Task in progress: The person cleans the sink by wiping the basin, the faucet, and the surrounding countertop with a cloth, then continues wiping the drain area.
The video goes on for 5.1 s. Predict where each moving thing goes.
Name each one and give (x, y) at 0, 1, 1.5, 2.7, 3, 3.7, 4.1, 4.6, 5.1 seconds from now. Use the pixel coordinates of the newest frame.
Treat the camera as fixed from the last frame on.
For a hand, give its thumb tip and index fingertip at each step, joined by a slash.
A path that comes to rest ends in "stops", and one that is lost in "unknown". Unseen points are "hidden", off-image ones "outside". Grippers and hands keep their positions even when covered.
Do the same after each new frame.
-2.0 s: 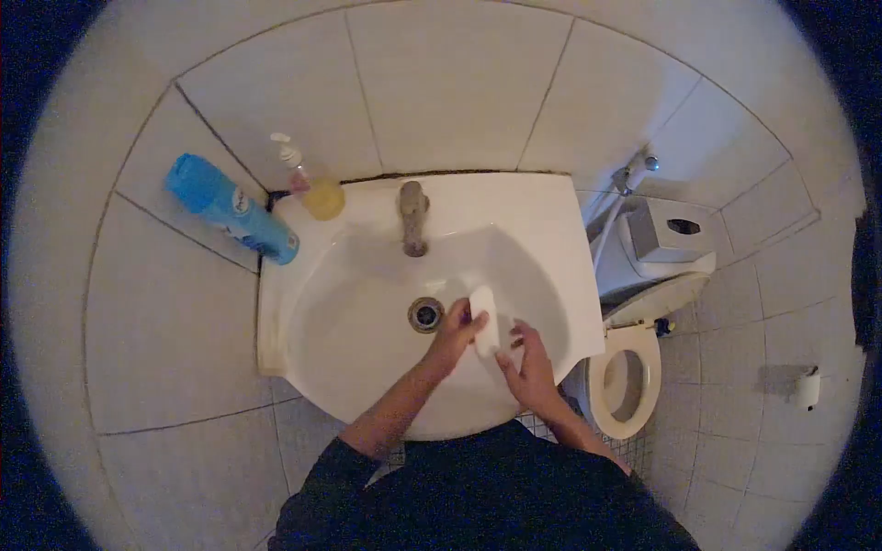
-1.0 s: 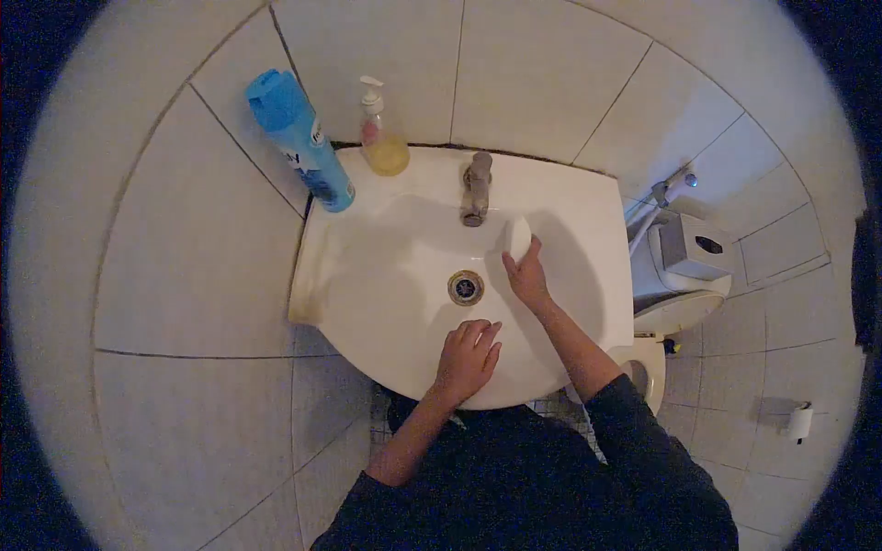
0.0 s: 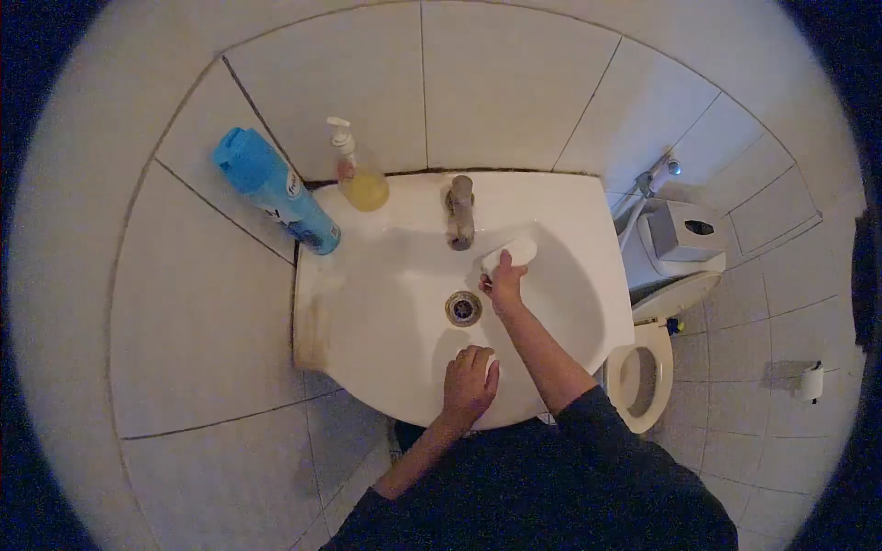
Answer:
white oval scrub brush: (510, 256) (517, 251) (521, 249) (451, 269) (450, 269) (440, 255) (408, 240) (394, 236) (411, 257)
left hand: (496, 362)/(490, 350) (492, 358)/(484, 354) (494, 361)/(486, 356) (484, 355)/(475, 351) (483, 354)/(474, 351) (475, 353)/(467, 352) (473, 351)/(465, 349) (466, 352)/(456, 349) (463, 351)/(453, 350)
right hand: (507, 242)/(505, 250) (514, 245)/(526, 251) (498, 256)/(523, 251) (459, 287)/(471, 260) (442, 286)/(467, 265) (418, 267)/(447, 256) (396, 253)/(429, 242) (383, 255)/(418, 237) (403, 277)/(427, 249)

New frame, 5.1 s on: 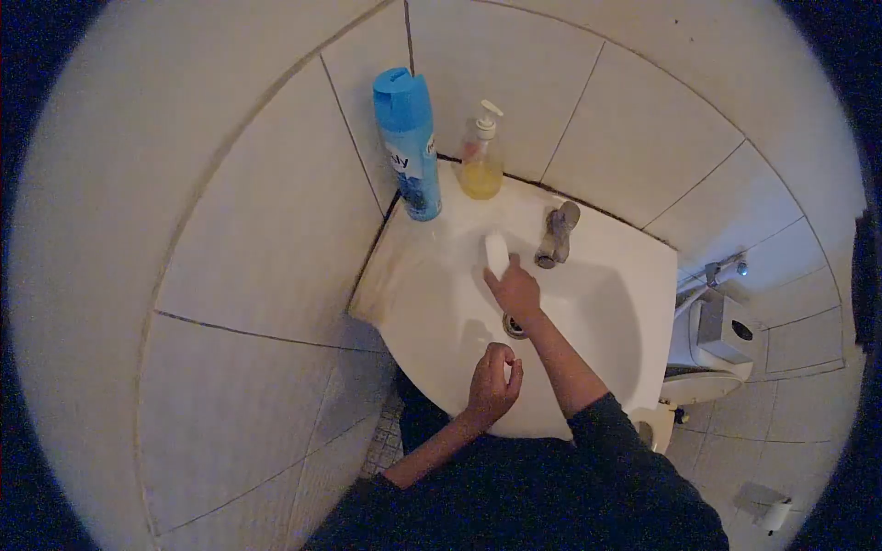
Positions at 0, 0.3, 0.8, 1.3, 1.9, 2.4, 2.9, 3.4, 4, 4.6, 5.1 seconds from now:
white oval scrub brush: (498, 256) (490, 284) (465, 301) (474, 296) (448, 334) (444, 348) (442, 359) (405, 330) (395, 343) (445, 403) (481, 393)
left hand: (518, 358)/(510, 354) (521, 360)/(515, 356) (523, 364)/(518, 359) (513, 372)/(507, 366) (405, 385)/(402, 381) (397, 386)/(391, 380) (404, 385)/(392, 380) (399, 393)/(387, 389) (385, 396)/(378, 393) (383, 402)/(378, 398) (401, 393)/(394, 386)
right hand: (484, 271)/(513, 255) (485, 295)/(508, 276) (463, 311)/(481, 286) (461, 311)/(481, 287) (439, 348)/(456, 317) (437, 370)/(449, 333) (435, 373)/(442, 334) (411, 350)/(413, 308) (414, 367)/(395, 330) (459, 410)/(435, 381) (480, 410)/(480, 371)

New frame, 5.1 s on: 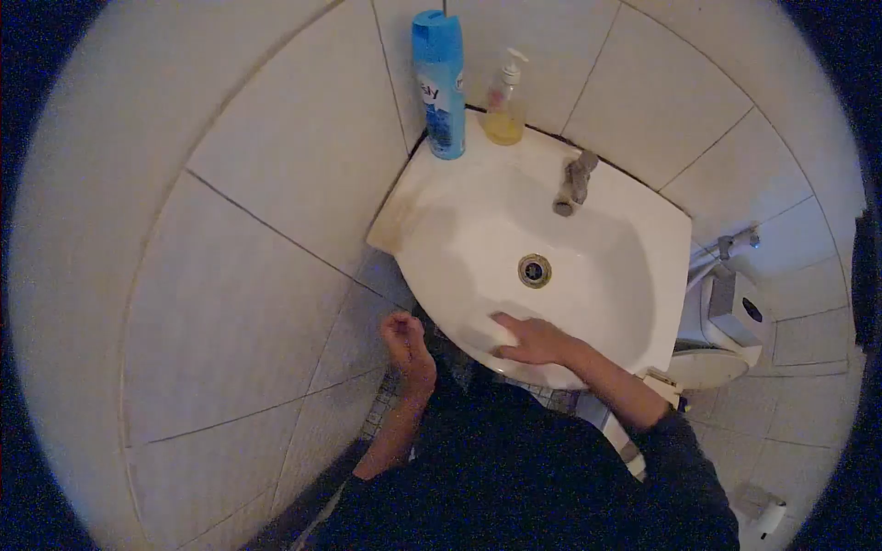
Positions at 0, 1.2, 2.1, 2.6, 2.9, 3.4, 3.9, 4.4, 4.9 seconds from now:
white oval scrub brush: (493, 331) (543, 344) (567, 292) (571, 265) (573, 284) (543, 303) (537, 258) stops
left hand: (413, 319)/(406, 313) (444, 309)/(436, 304) (498, 308)/(495, 299) stops
right hand: (492, 347)/(494, 310) (550, 360)/(552, 330) (572, 296)/(590, 275) (555, 283)/(571, 259) (560, 302)/(570, 275) (539, 311)/(548, 284) (527, 269)/(543, 245) stops

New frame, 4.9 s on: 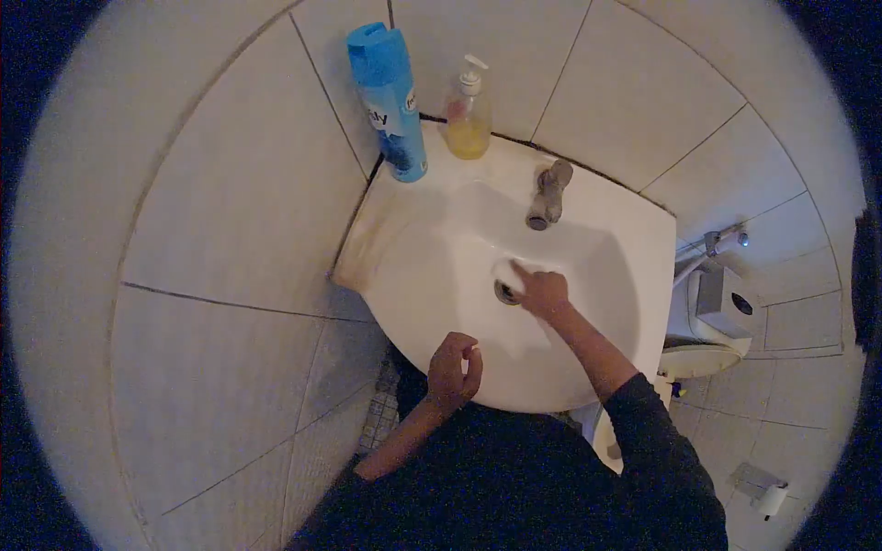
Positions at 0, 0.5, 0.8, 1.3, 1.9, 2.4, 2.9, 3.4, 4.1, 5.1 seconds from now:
white oval scrub brush: (510, 277) (504, 294) (507, 300) (499, 290) (502, 278) (535, 282) (536, 306) (517, 312) (507, 286) (507, 292)
right hand: (510, 289)/(513, 257) (506, 301)/(512, 268) (506, 308)/(514, 277) (500, 306)/(508, 278) (498, 297)/(511, 267) (531, 291)/(542, 261) (531, 318)/(540, 285) (520, 321)/(531, 289) (507, 303)/(517, 272) (505, 307)/(518, 276)

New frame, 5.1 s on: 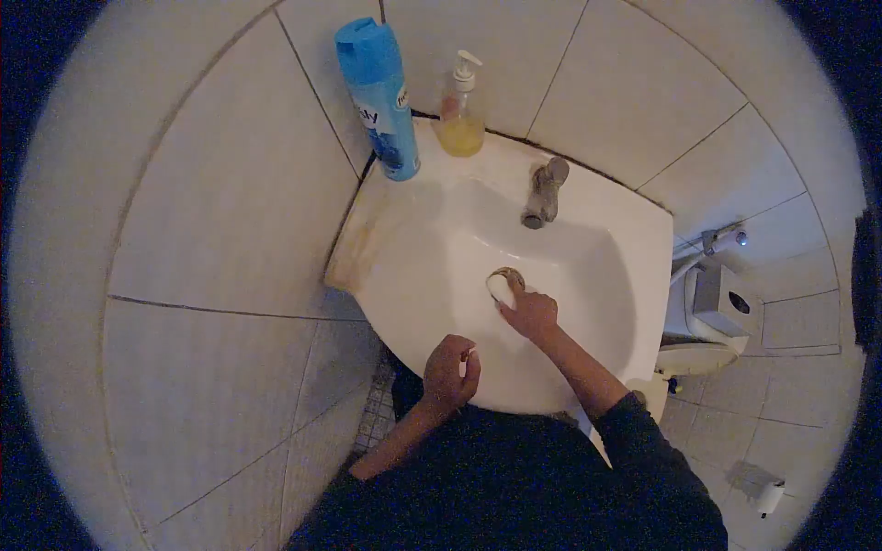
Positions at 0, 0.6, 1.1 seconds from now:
white oval scrub brush: (502, 291) (527, 288) (518, 301)
right hand: (500, 306)/(513, 275) (519, 309)/(528, 277) (517, 314)/(521, 280)

